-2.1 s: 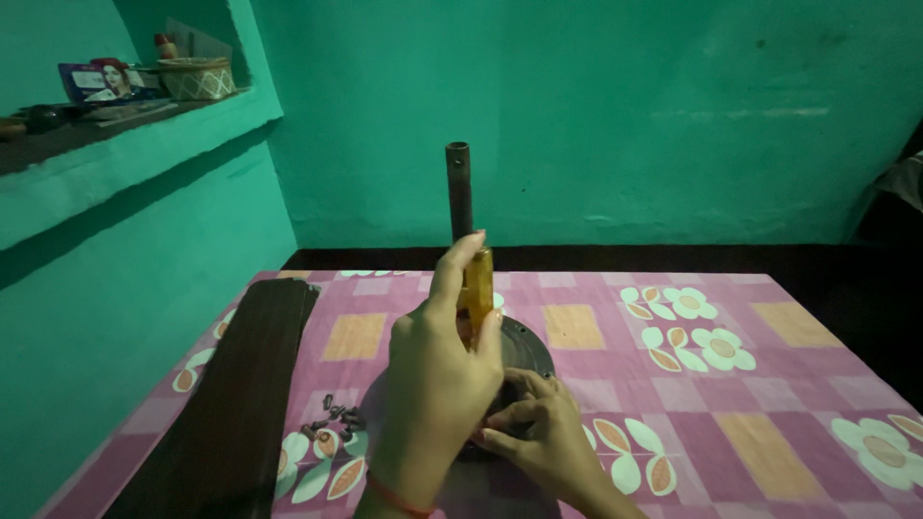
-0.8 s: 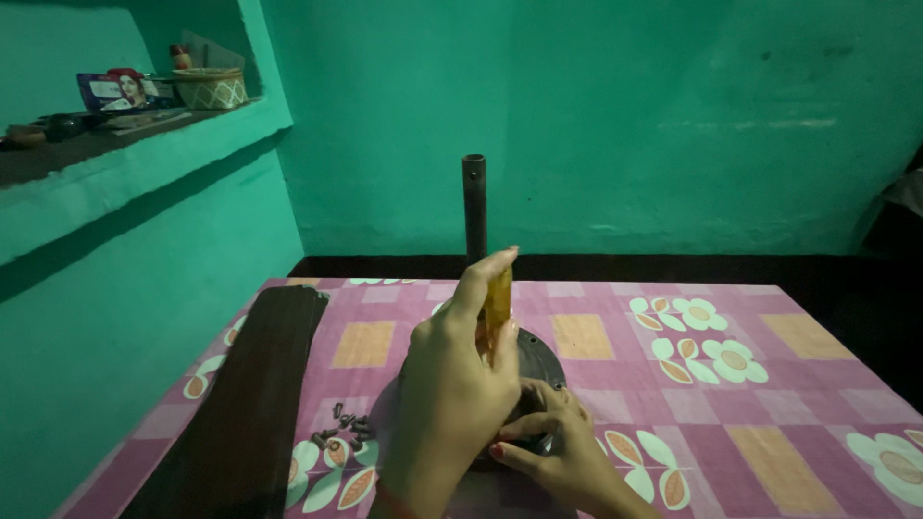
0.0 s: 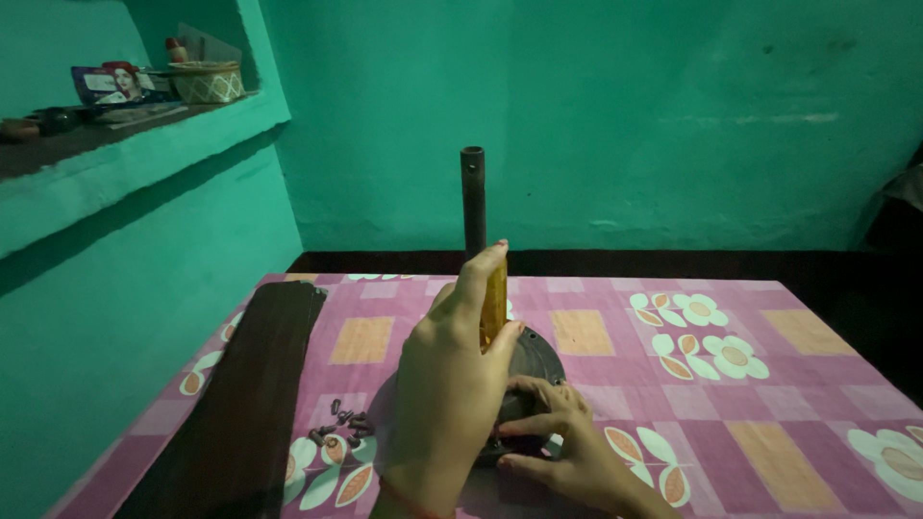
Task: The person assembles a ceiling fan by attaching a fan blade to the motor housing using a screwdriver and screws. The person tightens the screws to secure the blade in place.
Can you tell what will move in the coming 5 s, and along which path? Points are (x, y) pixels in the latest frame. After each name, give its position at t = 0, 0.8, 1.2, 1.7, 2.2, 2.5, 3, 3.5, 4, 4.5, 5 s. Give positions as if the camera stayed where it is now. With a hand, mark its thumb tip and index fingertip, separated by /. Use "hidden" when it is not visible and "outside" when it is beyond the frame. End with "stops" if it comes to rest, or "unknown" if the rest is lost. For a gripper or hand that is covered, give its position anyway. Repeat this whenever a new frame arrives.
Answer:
yellow-handled screwdriver: (493, 320) (491, 320) (496, 320) (503, 317) (508, 315) (509, 314) (497, 315) (499, 311) (495, 310) (476, 308) (454, 332)
left hand: (518, 321)/(494, 248) (512, 315)/(495, 254) (516, 330)/(501, 254) (525, 317)/(504, 243) (533, 312)/(517, 241) (528, 313)/(515, 243) (524, 309)/(503, 239) (518, 306)/(504, 236) (519, 300)/(506, 237) (497, 301)/(469, 238) (458, 304)/(428, 247)
right hand: (505, 469)/(493, 433) (506, 468)/(497, 435) (509, 468)/(499, 433) (509, 467)/(507, 435) (521, 431)/(514, 408) (520, 426)/(526, 367) (522, 425)/(523, 370) (523, 422)/(525, 370) stops

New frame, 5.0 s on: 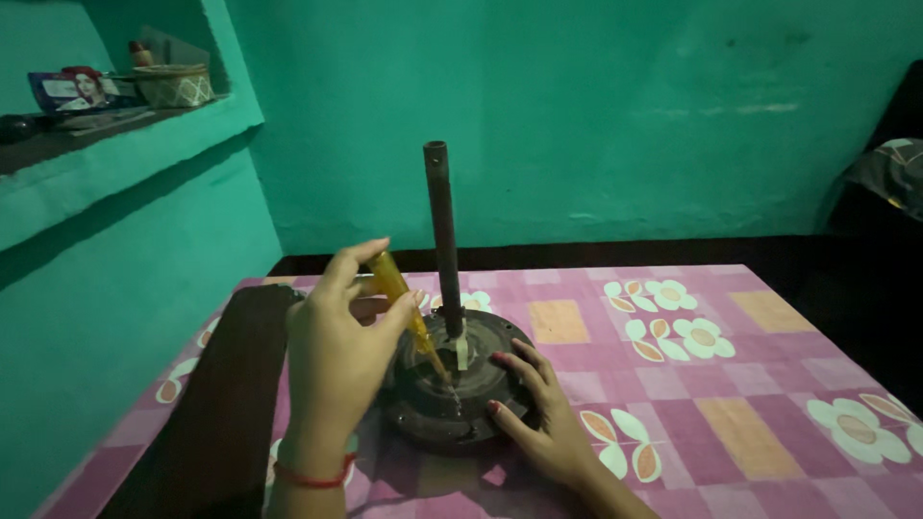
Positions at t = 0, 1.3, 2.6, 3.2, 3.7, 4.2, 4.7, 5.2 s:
yellow-handled screwdriver: (415, 323) (458, 313) (450, 294) (444, 297) (470, 298) (452, 299) stops
left hand: (418, 296)/(387, 242) (491, 296)/(468, 237) (471, 273)/(455, 240) (476, 285)/(457, 231) (499, 289)/(491, 230) (482, 288)/(463, 225) (487, 294)/(468, 229) (490, 294)/(471, 228)
right hand: (493, 407)/(495, 354) (499, 398)/(519, 348) (469, 448)/(469, 388) (470, 447)/(472, 386) stops

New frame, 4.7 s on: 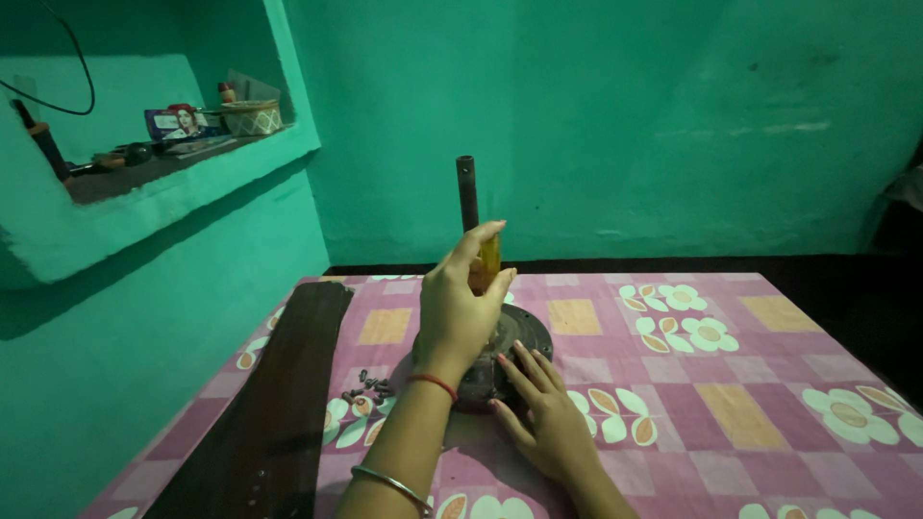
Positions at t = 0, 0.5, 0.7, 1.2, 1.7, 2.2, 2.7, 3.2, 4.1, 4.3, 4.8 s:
yellow-handled screwdriver: (487, 274) (490, 273) (492, 274) (490, 274) (492, 271) (499, 267) (490, 271) (496, 279) (474, 291) stops
left hand: (512, 273)/(498, 222) (514, 273)/(500, 222) (515, 269)/(504, 215) (508, 269)/(501, 211) (515, 268)/(501, 217) (522, 267)/(510, 217) (512, 266)/(502, 217) (517, 278)/(504, 222) (497, 286)/(475, 238) (499, 289)/(477, 238) (502, 286)/(485, 234)
right hand: (497, 407)/(502, 354) (497, 406)/(503, 354) (497, 407)/(503, 354) (497, 406)/(503, 354) (497, 407)/(503, 355) (497, 408)/(501, 356) (497, 407)/(501, 355) (495, 410)/(501, 358) (489, 409)/(489, 383) stops

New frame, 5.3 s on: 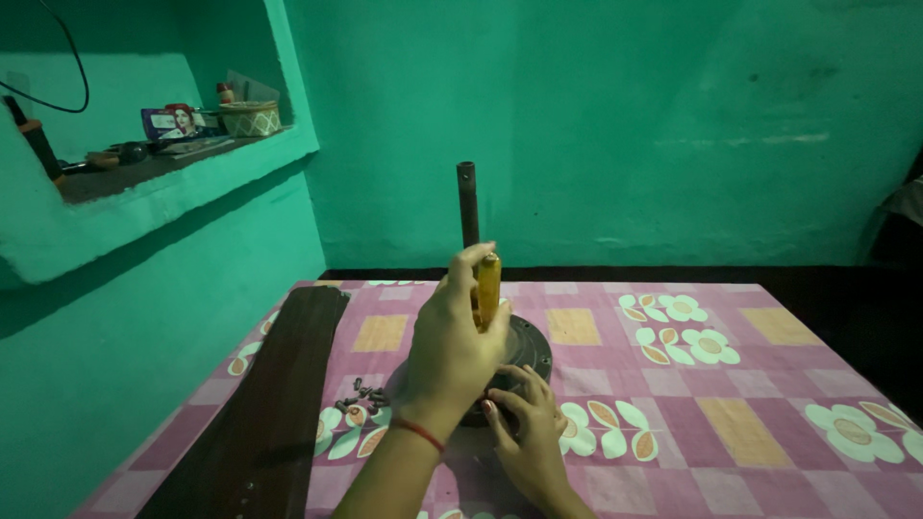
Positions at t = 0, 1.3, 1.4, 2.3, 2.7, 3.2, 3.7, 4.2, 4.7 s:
yellow-handled screwdriver: (487, 308) (482, 301) (479, 301) (471, 302) (470, 306) (475, 304) (467, 297) (477, 308) (466, 301)
left hand: (504, 302)/(485, 248) (499, 296)/(489, 235) (503, 297)/(483, 239) (494, 298)/(479, 241) (491, 302)/(478, 243) (500, 305)/(476, 243) (485, 299)/(465, 240) (499, 304)/(482, 243) (492, 305)/(463, 241)

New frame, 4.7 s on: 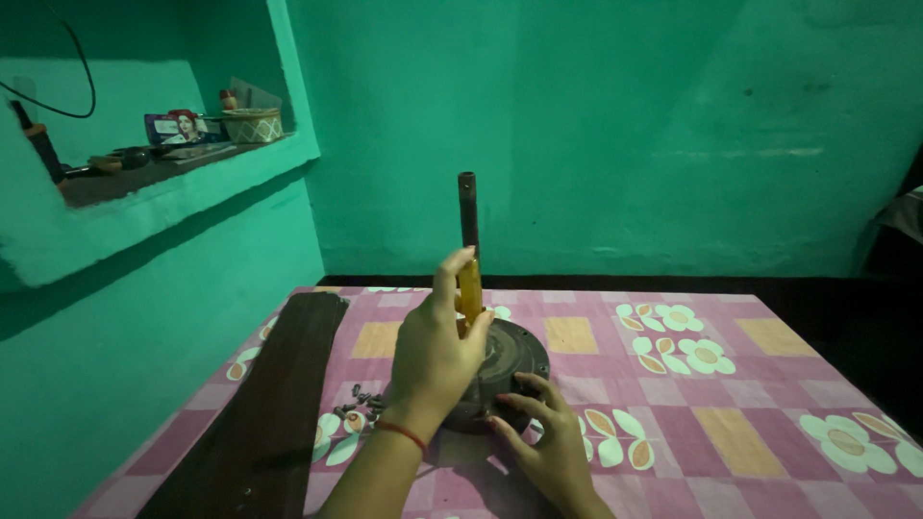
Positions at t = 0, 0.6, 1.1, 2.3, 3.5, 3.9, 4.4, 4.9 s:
yellow-handled screwdriver: (470, 308) (476, 307) (473, 310) (475, 349) (498, 492) stops
small metal screw: hidden hidden hidden hidden hidden (497, 404) (484, 386) (479, 372)
left hand: (496, 312)/(468, 249) (497, 304)/(479, 245) (493, 303)/(476, 244) (496, 332)/(453, 290) (494, 422)/(492, 407) (492, 399)/(494, 392) (477, 379)/(482, 374) (467, 372)/(472, 369)
right hand: (495, 424)/(502, 395) (497, 422)/(503, 398) (496, 424)/(502, 400) (548, 387)/(525, 389) (517, 413)/(514, 393) (520, 416)/(509, 398) (493, 396)/(490, 381) (492, 378)/(498, 367)

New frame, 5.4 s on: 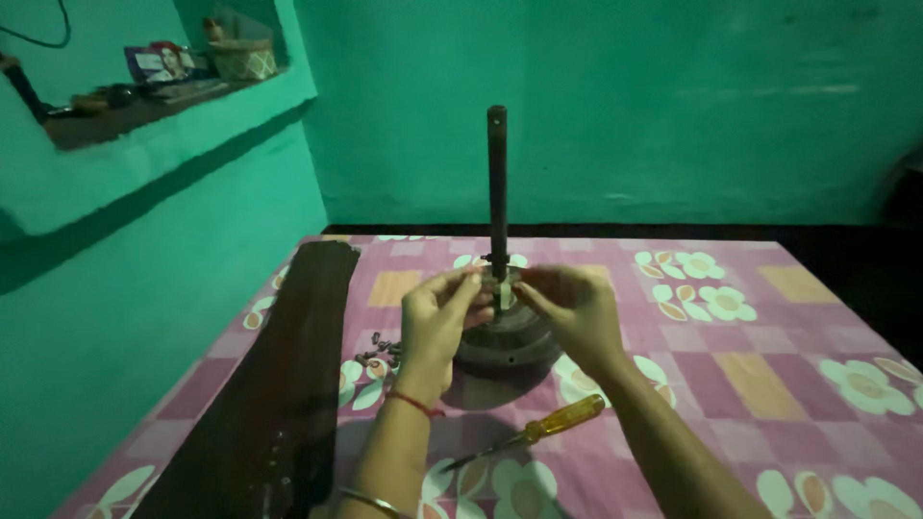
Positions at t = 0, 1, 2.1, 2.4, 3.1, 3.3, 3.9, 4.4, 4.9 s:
yellow-handled screwdriver: (528, 434) (528, 434) (528, 434) (528, 434) (528, 434) (528, 434) (658, 330) (575, 325) (563, 345)
small metal screw: (499, 283) (364, 324) (353, 366) (354, 362) hidden hidden hidden hidden hidden
left hand: (474, 278)/(482, 271) (362, 328)/(358, 333) (351, 361)/(351, 360) (348, 365)/(351, 364) (404, 357)/(391, 349) (470, 337)/(435, 307) (505, 299)/(493, 287) (494, 295)/(491, 284) (491, 297)/(484, 292)
right hand: (523, 290)/(522, 274) (434, 322)/(437, 306) (393, 356)/(379, 349) (385, 344)/(369, 339) (555, 342)/(564, 311) (552, 415)/(557, 379) (673, 359)/(674, 347) (585, 357)/(579, 344) (575, 374)/(581, 356)

